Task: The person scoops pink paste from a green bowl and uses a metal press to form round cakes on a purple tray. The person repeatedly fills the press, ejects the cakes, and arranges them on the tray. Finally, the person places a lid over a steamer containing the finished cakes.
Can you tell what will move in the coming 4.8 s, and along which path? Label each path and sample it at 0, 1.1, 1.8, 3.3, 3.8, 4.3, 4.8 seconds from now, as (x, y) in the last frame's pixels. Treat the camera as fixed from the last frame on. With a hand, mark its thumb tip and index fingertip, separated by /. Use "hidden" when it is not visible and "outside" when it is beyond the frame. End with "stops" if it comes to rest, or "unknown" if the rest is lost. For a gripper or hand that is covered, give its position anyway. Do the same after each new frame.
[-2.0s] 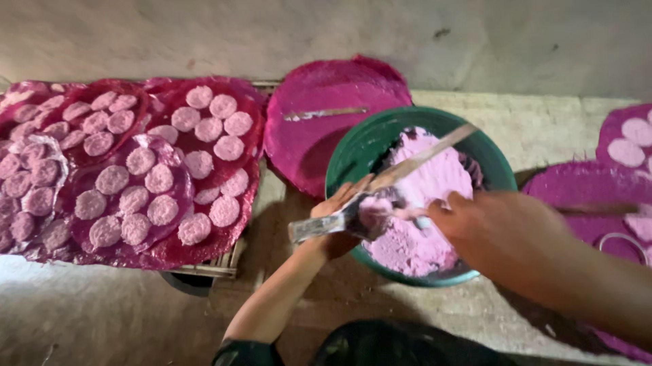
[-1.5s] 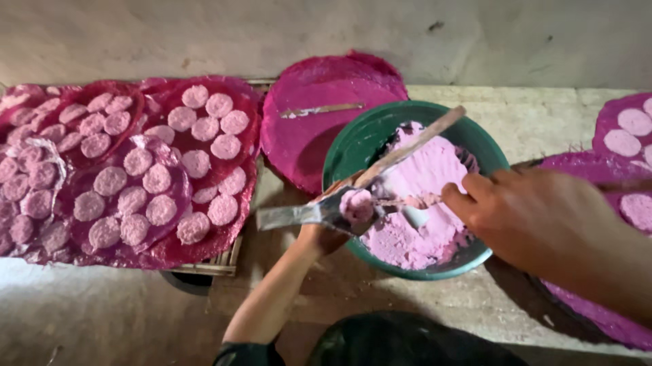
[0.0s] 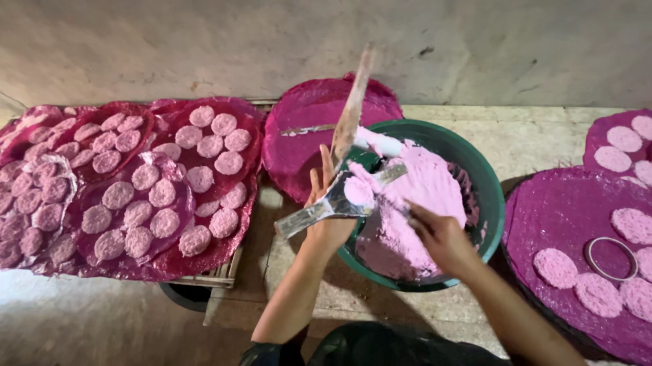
metal press with brass cylinder: (348, 193) (424, 306) outside outside outside outside outside
long narrow spatula: (407, 211) (518, 270) stops
left hand: (360, 198)/(352, 168) (426, 322)/(440, 291) outside (570, 201)/(588, 198) (575, 188)/(597, 191) (567, 182)/(590, 182) (620, 262)/(625, 215)
right hand: (412, 224)/(407, 203) (481, 354)/(492, 346) outside outside outside outside outside

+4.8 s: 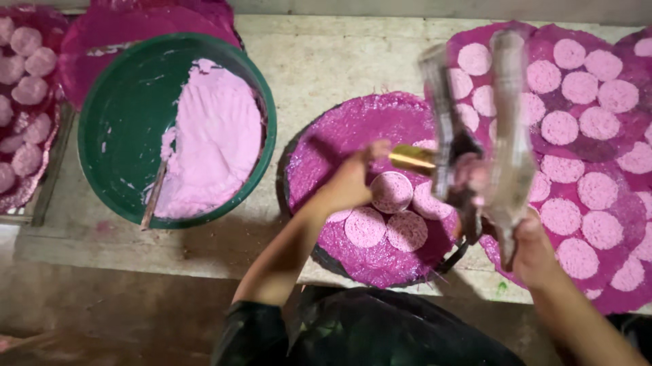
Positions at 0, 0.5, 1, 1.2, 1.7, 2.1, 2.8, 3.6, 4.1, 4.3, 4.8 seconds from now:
metal press with brass cylinder: (474, 175) (547, 186) (502, 174) (420, 174) (383, 153) (396, 151) (397, 148) (443, 153) (499, 184) (514, 191) (522, 207)
white ring mold: (390, 192) (375, 168) (368, 164) (374, 170) (374, 170) (374, 170) (374, 170) (374, 170) (374, 170) (374, 170) (356, 174)
left hand: (371, 188)/(389, 140) (370, 194)/(368, 134) (366, 198)/(366, 180) (335, 124)/(378, 114) (302, 104)/(317, 111) (330, 107)/(336, 114) (325, 100)/(335, 110) (360, 196)/(353, 182) (366, 192)/(362, 191) (364, 187)/(361, 185) (357, 197)/(356, 140)
right hand: (528, 224)/(468, 193) (589, 253)/(527, 203) (548, 226)/(498, 189) (463, 191)/(451, 214) (413, 157)/(426, 183) (423, 155)/(437, 166) (425, 155)/(431, 176) (480, 198)/(444, 190) (527, 232)/(482, 209) (539, 245)/(492, 217) (548, 252)/(501, 225)

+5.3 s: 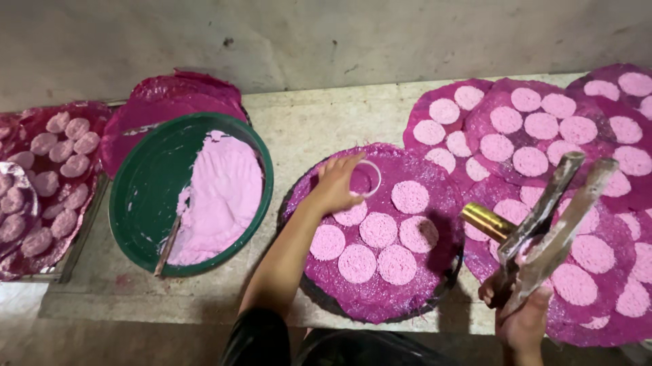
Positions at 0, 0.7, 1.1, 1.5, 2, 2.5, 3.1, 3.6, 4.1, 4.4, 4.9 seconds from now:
metal press with brass cylinder: (525, 244) (505, 247) (293, 307) (107, 288) (78, 161) (54, 146) (30, 149) (36, 149) (32, 147) (22, 130) (65, 152)
long narrow spatula: (168, 245) (168, 245) (168, 245) (168, 245) (168, 245) (157, 169) (215, 138) (191, 128) (193, 167) (157, 181) (148, 141)
white ring mold: (364, 178) (368, 142) stops
left hand: (363, 198)/(361, 152) (349, 211)/(357, 171) (287, 317)/(312, 286) (134, 264)/(142, 264) (77, 185)/(90, 178) (75, 152)/(74, 145) (52, 148)/(43, 131) (58, 151)/(43, 132) (51, 144)/(39, 131) (45, 132)/(31, 114) (83, 167)/(74, 131)
right hand: (555, 290)/(509, 252) (503, 289)/(479, 270) (342, 329)/(342, 269) (90, 303)/(141, 297) (85, 121)/(74, 91) (139, 182)/(139, 171) (203, 148)/(204, 130) (174, 133)/(176, 123) (181, 179)/(157, 159) (121, 184)/(100, 173) (107, 150)/(108, 140)

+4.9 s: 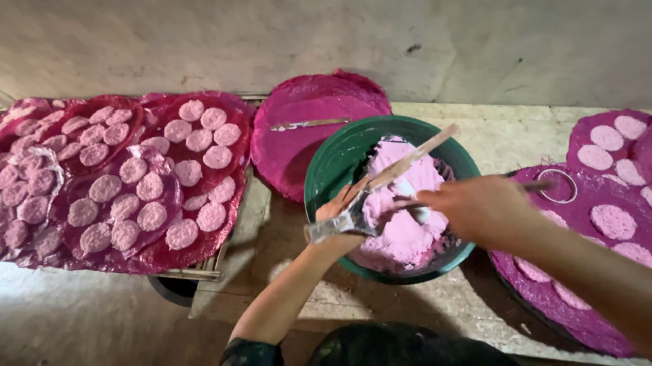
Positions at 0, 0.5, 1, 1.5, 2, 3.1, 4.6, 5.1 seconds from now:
metal press with brass cylinder: (362, 208) (349, 202) (338, 201) (348, 215) (321, 193) (385, 214) outside outside
long narrow spatula: (458, 196) (458, 197) (495, 188) (489, 205) (447, 195) (410, 264) stops
round purple tray with black rim: (581, 254) (581, 254) (581, 254) (581, 254) (581, 254) (581, 254) (577, 257) (608, 244)
left hand: (381, 224)/(375, 187) (373, 219)/(353, 175) (355, 203)/(357, 187) (357, 217)/(349, 184) (347, 189)/(320, 158) (371, 231)/(384, 231) (493, 192)/(482, 182) (511, 283)/(475, 264)
right hand: (449, 210)/(419, 197) (431, 215)/(399, 197) (471, 207)/(437, 192) (470, 229)/(443, 207) (454, 214)/(443, 186) (464, 211)/(463, 157) outside outside

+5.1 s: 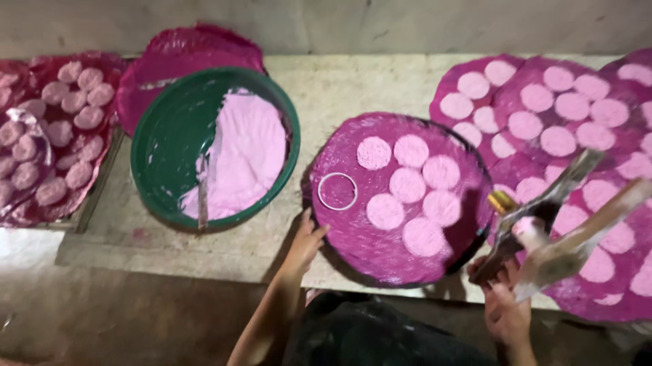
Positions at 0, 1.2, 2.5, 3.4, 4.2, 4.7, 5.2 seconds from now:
metal press with brass cylinder: (530, 234) (504, 229) (439, 214) (378, 188) (380, 191) (392, 184) (453, 196)
white ring mold: (337, 191) (349, 213) (352, 200) (363, 202) stops
left hand: (326, 231)/(309, 214) (362, 236)/(363, 204) (368, 206)/(352, 166) (303, 143)/(317, 137) (319, 137)/(333, 138) (318, 128)/(333, 126) (377, 212)/(376, 185)
right hand: (496, 289)/(499, 253) (470, 282)/(481, 248) (470, 269)/(439, 238) (408, 188)/(419, 217) (413, 193)/(420, 231) (417, 188)/(423, 213) (485, 236)/(454, 211)

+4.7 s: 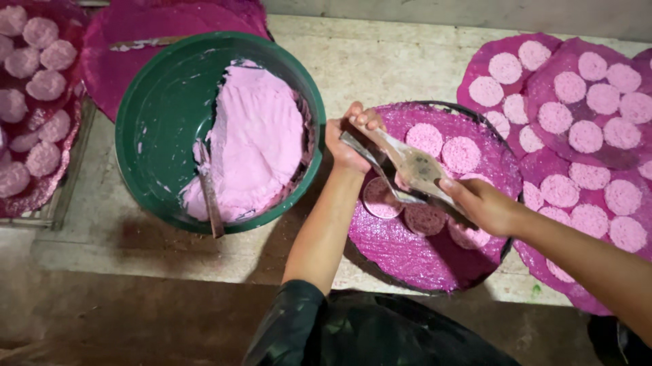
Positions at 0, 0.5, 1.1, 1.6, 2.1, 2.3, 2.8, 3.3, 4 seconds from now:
metal press with brass cylinder: (413, 175) (488, 194) (528, 223) (541, 229) (526, 228) (527, 228) (523, 229) (521, 227) (515, 227)
white ring mold: (383, 197) (383, 197) (383, 197) (383, 197) (379, 197) (379, 196) (379, 195) (375, 194) (368, 194)
left hand: (329, 111)/(346, 108) (393, 204)/(392, 175) (394, 205)/(395, 196) (374, 180)/(377, 179) (375, 219)/(368, 165) (378, 220)/(371, 171) (383, 223)/(392, 201) (383, 216)/(383, 185) (377, 220)/(353, 171)
right hand: (440, 181)/(441, 204) (526, 241)/(485, 208) (556, 288)/(523, 245) (569, 293)/(529, 243) (554, 290)/(510, 247) (550, 289)/(511, 249) (554, 290)/(510, 251) (550, 289)/(503, 254) (547, 289)/(504, 249)

